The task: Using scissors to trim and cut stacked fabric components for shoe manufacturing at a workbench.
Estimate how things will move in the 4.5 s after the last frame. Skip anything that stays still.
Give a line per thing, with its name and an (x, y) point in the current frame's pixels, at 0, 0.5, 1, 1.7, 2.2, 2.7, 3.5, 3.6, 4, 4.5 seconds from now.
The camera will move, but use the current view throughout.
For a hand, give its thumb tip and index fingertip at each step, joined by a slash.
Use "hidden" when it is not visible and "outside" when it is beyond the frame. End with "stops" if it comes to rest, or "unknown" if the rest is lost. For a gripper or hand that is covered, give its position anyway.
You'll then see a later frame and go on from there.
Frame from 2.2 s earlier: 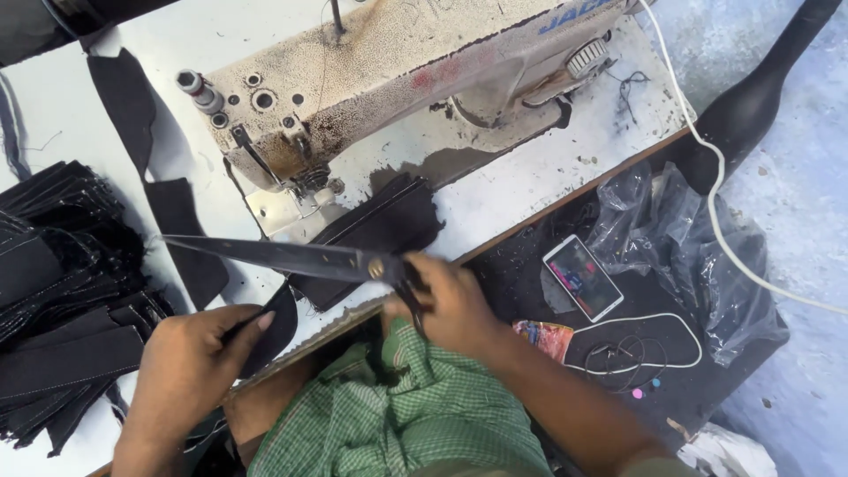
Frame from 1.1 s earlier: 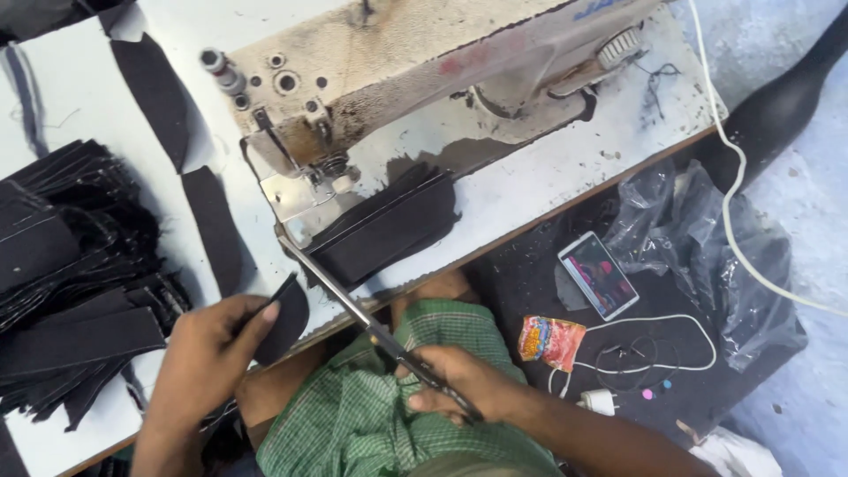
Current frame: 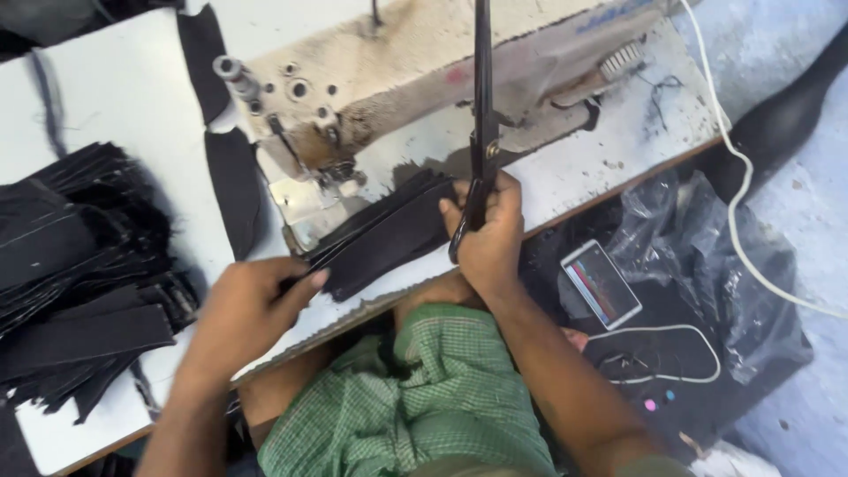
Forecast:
large black tailor scissors: (485, 150) (361, 242) (370, 227) (391, 339) (365, 316) (463, 189) (365, 229) (367, 228) (392, 275) (380, 334)
black fabric piece: (391, 245) (376, 248) (375, 229) (375, 229) (375, 229) (375, 229) hidden hidden hidden hidden
black fabric piece: (235, 189) (261, 269) (272, 303) (275, 295) (329, 366) (380, 290) (370, 251) (374, 248) (373, 222) (373, 222)
black fabric piece: (204, 60) (204, 60) (212, 191) (221, 199) (221, 246) (260, 261) (225, 265) (258, 292) (270, 304) (273, 306)
black fabric piece: hidden (182, 35) (174, 59) (185, 73) (196, 105) (227, 131) (191, 151) (186, 165) (193, 219) (193, 219)
black fabric piece: hidden hidden hidden hidden (150, 22) (163, 37) (134, 47) (124, 53) (122, 111) (122, 111)
left hand: (324, 278)/(309, 287) (331, 272)/(325, 270) (281, 300)/(272, 300) (282, 286)/(277, 289) (325, 372)/(320, 367) (305, 339)/(298, 333) (298, 288)/(272, 278) (268, 301)/(248, 294) (272, 297)/(267, 290) (274, 297)/(267, 292)
right hand: (441, 207)/(478, 174) (413, 242)/(406, 217) (394, 255)/(408, 220) (444, 412)/(415, 389) (386, 402)/(385, 354) (434, 261)/(461, 221) (394, 260)/(404, 219) (395, 261)/(406, 220) (414, 344)/(419, 294) (420, 396)/(396, 379)

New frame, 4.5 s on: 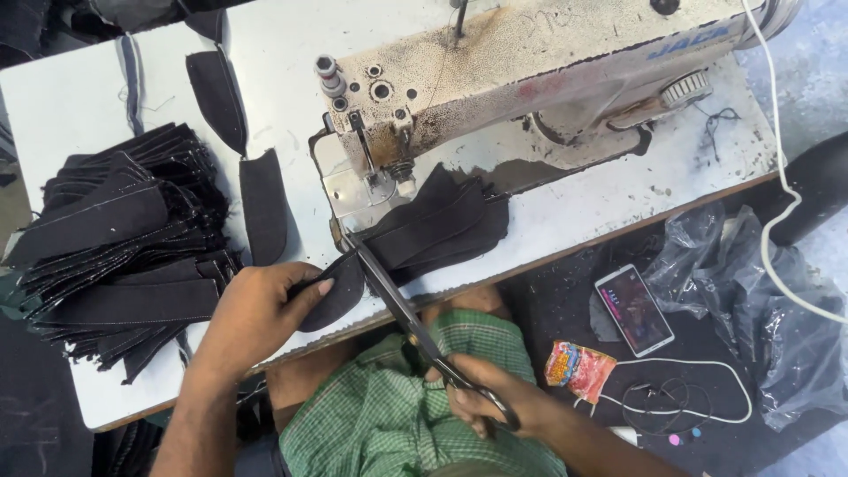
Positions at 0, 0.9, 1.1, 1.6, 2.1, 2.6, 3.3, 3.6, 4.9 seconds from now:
large black tailor scissors: (419, 334) (561, 163) (538, 180) (418, 245) (438, 320) (412, 331) (565, 178) (546, 156) (528, 238)
black fabric piece: (329, 294) (436, 244) (430, 230) (426, 228) (419, 228) (419, 228) (419, 228) hidden hidden
black fabric piece: (262, 205) (312, 187) (301, 172) (312, 274) (315, 281) (313, 290) (444, 271) (432, 235) (422, 229)
black fabric piece: (216, 99) (274, 82) (266, 66) (283, 160) (239, 194) (229, 204) (313, 319) (321, 274) (418, 331)
black fabric piece: (204, 25) hidden hidden (263, 67) (222, 80) (219, 84) (249, 197) (234, 195) (297, 265)
black fabric piece: hidden hidden hidden hidden hidden hidden (207, 71) (210, 83) (235, 162)
left hand: (327, 286)/(320, 281) (373, 266)/(350, 287) (372, 251)/(353, 265) (345, 292)/(316, 279) (317, 278)/(309, 272) (315, 289)/(307, 285) (342, 334)/(326, 322) (323, 268)/(315, 265) (355, 362)/(338, 346)
right hand: (455, 399)/(430, 379) (497, 233)/(534, 202) (498, 232)/(542, 202) (442, 268)/(453, 240) (460, 410)/(447, 341) (436, 396)/(424, 382) (502, 255)/(533, 218) (495, 223)/(538, 196) (486, 327)/(499, 283)

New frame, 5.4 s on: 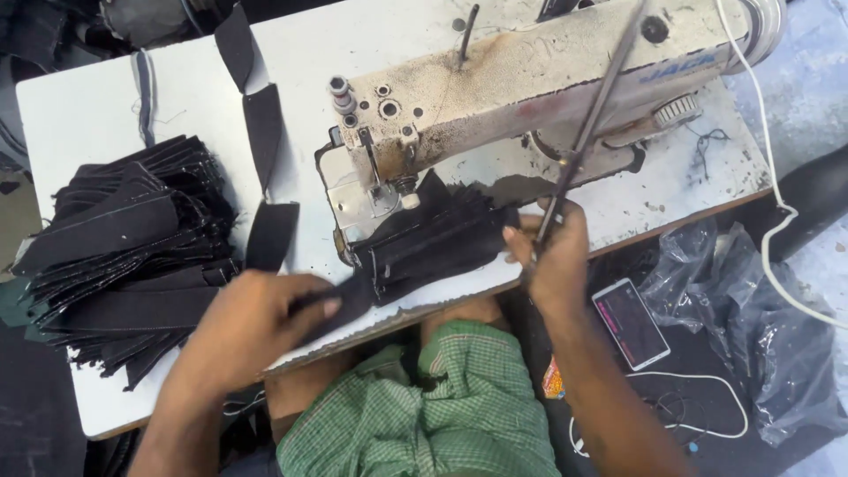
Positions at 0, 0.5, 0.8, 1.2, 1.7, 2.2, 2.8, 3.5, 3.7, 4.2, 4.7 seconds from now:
large black tailor scissors: (568, 172) (479, 316) (435, 345) (431, 298) (525, 168) (432, 236) (455, 357) (431, 295) (437, 287) (555, 204) (467, 359)
black fabric piece: (331, 305) (332, 282) (333, 288) (408, 384) (435, 237) (420, 251) (433, 239) (433, 239) (433, 239) hidden hidden
black fabric piece: (270, 236) (267, 219) (267, 219) (288, 287) (298, 247) (310, 267) (330, 292) (415, 348) (406, 354) (451, 251) (439, 237)
black fabric piece: (262, 135) (250, 123) (250, 123) (266, 165) (290, 157) (275, 162) (295, 227) (332, 332) (342, 327) (338, 303) (337, 291)
black fabric piece: (235, 46) (233, 48) (233, 48) (237, 65) (252, 60) (250, 64) (267, 135) (319, 246) (323, 251) (276, 260) (280, 253)
black fabric piece: hidden hidden hidden hidden hidden hidden (222, 61) (273, 135) (285, 141) (251, 184) (267, 184)
black fabric piece: hidden hidden hidden hidden hidden hidden hidden (219, 58) (232, 62) (240, 58) (267, 82)
left hand: (339, 307)/(334, 296) (335, 280)/(334, 274) (337, 287)/(334, 282) (405, 389)/(395, 385) (393, 253)/(373, 263) (341, 288)/(325, 274) (332, 287)/(326, 288) (383, 373)/(404, 339) (385, 373)/(398, 324) (343, 297)/(339, 291) (341, 280)/(339, 274)
right hand: (507, 234)/(540, 203) (499, 387)/(482, 355) (469, 411)/(443, 387) (428, 385)/(432, 330) (489, 225)/(531, 196) (441, 271)/(467, 240) (490, 427)/(461, 381) (418, 383)/(426, 332) (424, 362)/(435, 321) (508, 239)/(542, 211) (508, 432)/(478, 387)

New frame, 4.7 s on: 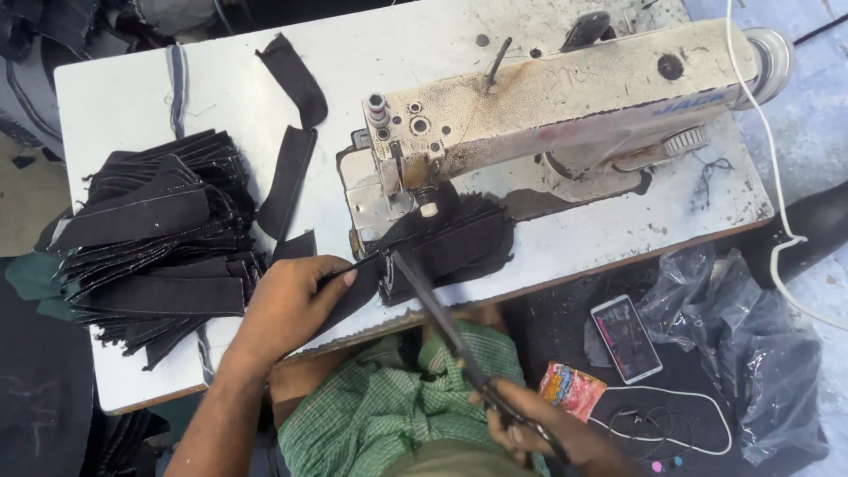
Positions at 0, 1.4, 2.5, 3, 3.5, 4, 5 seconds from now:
large black tailor scissors: (468, 362) (441, 314) (428, 333) (437, 336) (549, 249) (535, 250) (470, 281)
black fabric piece: (347, 289) (383, 393) (397, 396) (398, 395) (447, 339) (448, 247) (448, 247)
black fabric piece: (294, 248) (314, 300) (353, 346) (353, 346) (351, 356) (348, 278) (396, 388)
black fabric piece: (286, 180) (282, 212) (287, 213) (287, 213) (291, 250) (304, 224) (301, 302)
black fabric piece: (294, 81) (295, 94) (297, 96) (297, 96) (295, 126) (302, 156) (296, 187)
left hand: (352, 278)/(350, 272) (398, 378)/(393, 378) (391, 255)/(390, 248) (384, 280)/(391, 264) (365, 387)/(353, 380) (356, 267)/(355, 257) (413, 367)/(407, 366)
right hand: (505, 435)/(476, 390) (423, 390)/(435, 338) (423, 400)/(430, 359) (430, 399)/(436, 352) (501, 327)/(524, 281) (509, 305)/(533, 281) (451, 367)/(459, 324)

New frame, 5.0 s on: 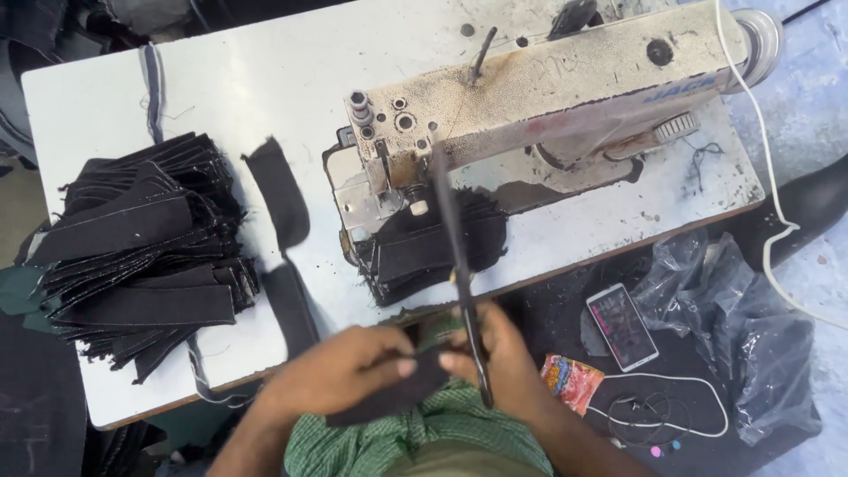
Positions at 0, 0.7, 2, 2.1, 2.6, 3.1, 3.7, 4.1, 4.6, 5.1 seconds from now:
large black tailor scissors: (462, 278) (554, 208) (474, 260) (495, 252) (565, 145) (462, 352) (430, 344) (485, 261) (564, 215) (557, 234)
black fabric piece: (391, 391) (433, 242) (433, 242) (433, 242) hidden hidden hidden hidden hidden hidden
black fabric piece: (290, 309) (327, 293) (436, 365) (444, 365) (440, 241) (436, 245) (436, 245) (436, 245) hidden hidden
black fabric piece: (278, 192) (281, 348) (348, 321) (352, 325) (328, 289) (330, 284) (309, 306) (413, 351) (438, 252) (447, 247)
left hand: (408, 369)/(401, 368) (336, 288)/(335, 290) (402, 394)/(419, 338) (389, 406)/(409, 377) (347, 280)/(344, 267) (344, 268)/(348, 249) (321, 287)/(321, 273) (407, 361)/(410, 325) (386, 258)/(359, 234) (441, 291)/(406, 228)
right hand: (446, 367)/(453, 322) (510, 260)/(550, 230) (449, 343)/(466, 295) (469, 339)/(484, 289) (508, 215)/(546, 188) (497, 413)/(471, 377) (450, 418)/(441, 382) (462, 338)/(481, 291) (523, 271)/(560, 244) (542, 287)/(564, 249)

